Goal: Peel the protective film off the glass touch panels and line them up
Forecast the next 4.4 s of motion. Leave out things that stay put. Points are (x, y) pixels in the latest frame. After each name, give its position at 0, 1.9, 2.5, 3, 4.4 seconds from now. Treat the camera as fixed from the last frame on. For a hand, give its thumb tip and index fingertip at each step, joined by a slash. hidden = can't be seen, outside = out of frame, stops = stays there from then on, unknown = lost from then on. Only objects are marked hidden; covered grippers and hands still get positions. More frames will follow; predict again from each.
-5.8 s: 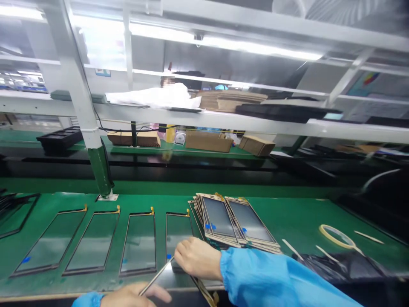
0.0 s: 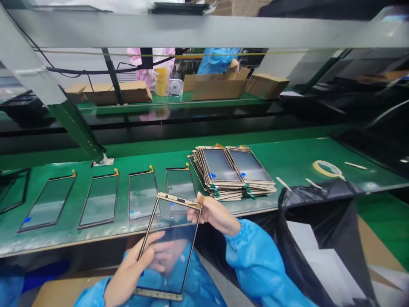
black-framed glass touch panel: (167, 247) (165, 201) (156, 199) (162, 197) (171, 194)
left hand: (154, 246)/(163, 234) (157, 199)/(158, 187) (149, 210)/(148, 191) (163, 219)/(161, 200) (160, 196)/(165, 185)
right hand: (198, 190)/(192, 213) (328, 252)/(329, 266) (190, 225)/(185, 225) (190, 216)/(190, 223) (276, 248)/(271, 242)

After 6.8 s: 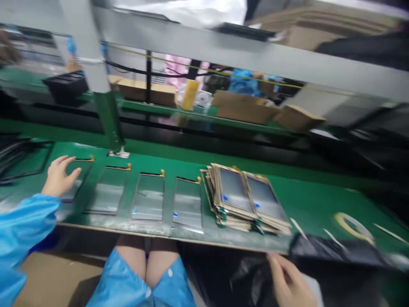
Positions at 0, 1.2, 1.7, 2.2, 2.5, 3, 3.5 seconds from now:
black-framed glass touch panel: (233, 189) (233, 189) (243, 181) (200, 221) (182, 243) (176, 248) (169, 267)
left hand: (91, 167)/(86, 161) (230, 192)/(228, 193) (247, 193)/(245, 193) (196, 215)/(199, 204) (171, 238)/(180, 227) (164, 242)/(174, 232) (165, 256)/(172, 245)

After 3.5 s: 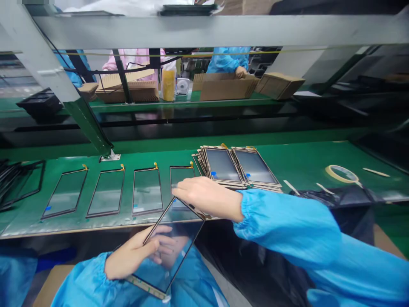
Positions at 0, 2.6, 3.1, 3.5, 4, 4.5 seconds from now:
black-framed glass touch panel: (167, 247) (180, 203) (180, 205) (152, 213) (159, 220) (156, 223)
left hand: (162, 238)/(170, 229) (151, 197)/(171, 188) (169, 198)/(174, 188) (141, 203)/(146, 194) (147, 216)/(152, 206) (144, 220)/(151, 210)
right hand: (182, 196)/(179, 198) (216, 144)/(219, 148) unknown

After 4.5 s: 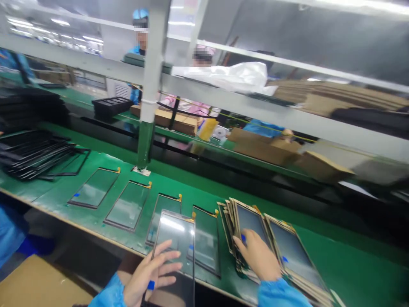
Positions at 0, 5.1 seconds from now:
black-framed glass touch panel: (173, 260) (98, 193)
left hand: (166, 251)/(171, 241) (94, 183)/(96, 183)

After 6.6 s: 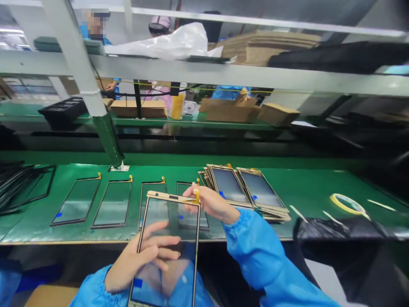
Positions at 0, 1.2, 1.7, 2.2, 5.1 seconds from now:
black-framed glass touch panel: (167, 254) (164, 258) (160, 209) (172, 200) (181, 236)
left hand: (157, 242)/(164, 221) (160, 252)/(173, 240) (158, 205)/(158, 193) (165, 199)/(167, 186) (173, 224)/(176, 213)
right hand: (194, 179)/(187, 196) (181, 210)/(185, 214) (358, 255)/(350, 251) (255, 242)/(249, 239) (332, 264)/(339, 278)

